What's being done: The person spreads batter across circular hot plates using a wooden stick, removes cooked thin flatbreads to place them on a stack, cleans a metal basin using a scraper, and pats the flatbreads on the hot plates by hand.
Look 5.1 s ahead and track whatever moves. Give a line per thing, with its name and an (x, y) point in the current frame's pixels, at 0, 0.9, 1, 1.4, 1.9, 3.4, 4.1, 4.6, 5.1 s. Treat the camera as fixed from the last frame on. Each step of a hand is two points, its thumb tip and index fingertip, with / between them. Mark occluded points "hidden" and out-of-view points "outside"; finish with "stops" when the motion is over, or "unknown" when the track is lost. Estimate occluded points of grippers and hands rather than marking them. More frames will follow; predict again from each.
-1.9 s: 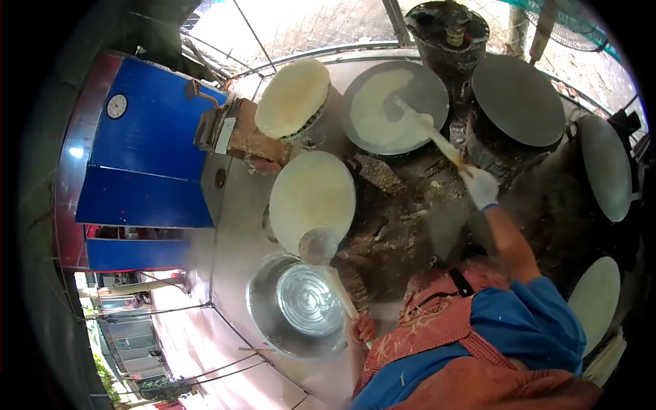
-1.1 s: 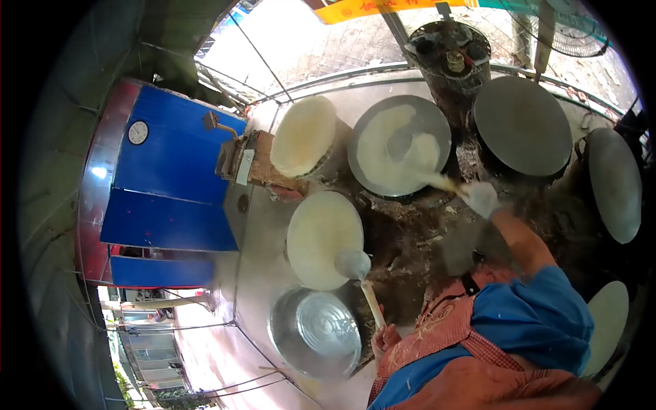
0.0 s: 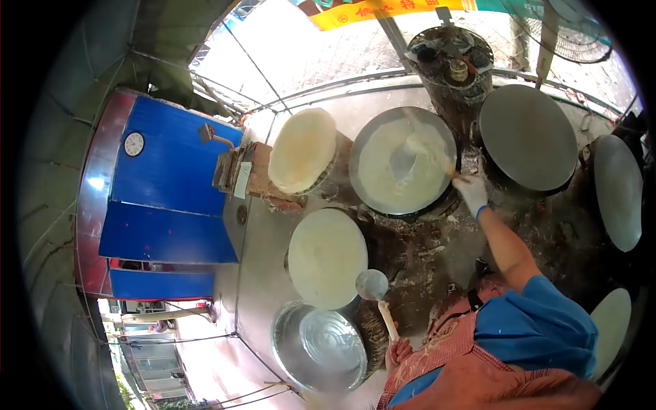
wooden batter spreading stick: (434, 149) (447, 205) (466, 179) (449, 174) (465, 185) (349, 322) hidden hidden hidden
metal ladle with wooden handle: (382, 305) (383, 314) (383, 313) (386, 311) (396, 314) (342, 381) hidden hidden hidden
left hand: (397, 338)/(398, 323) (396, 343)/(397, 330) (396, 342)/(397, 328) (398, 341)/(399, 326) (409, 342)/(410, 328) (358, 391)/(355, 383) (357, 330)/(358, 330) (458, 315)/(459, 305) (529, 336)/(540, 326)
right hand: (454, 180)/(454, 178) (477, 225)/(480, 220) (482, 207)/(484, 203) (472, 196)/(472, 191) (504, 211)/(505, 205) (390, 320)/(383, 310) (398, 351)/(400, 341) (531, 386)/(533, 382) outside

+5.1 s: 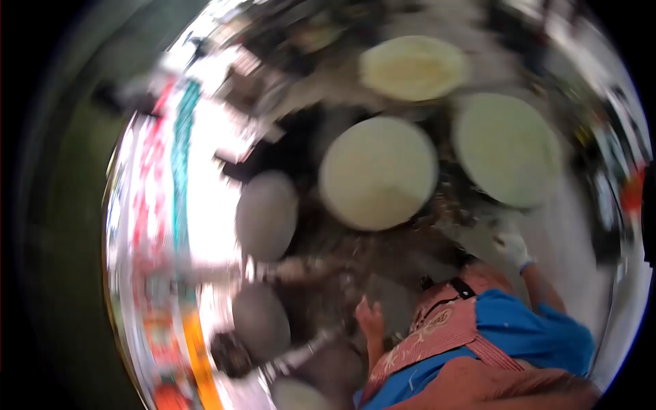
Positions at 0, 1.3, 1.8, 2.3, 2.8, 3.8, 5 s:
small lump of dough: hidden hidden hidden hidden (501, 396) (518, 130) hidden
left hand: (379, 305)/(367, 296) (488, 392)/(485, 391) (477, 397)/(467, 404) (503, 382)/(495, 382) (501, 400)/(499, 396) (524, 144)/(521, 133) (540, 146)/(529, 127)
right hand: (495, 244)/(499, 244) (511, 368)/(506, 365) (516, 365)/(511, 362) (517, 365)/(512, 362) (529, 346)/(522, 343) (584, 227)/(584, 226) (579, 234)/(577, 231)

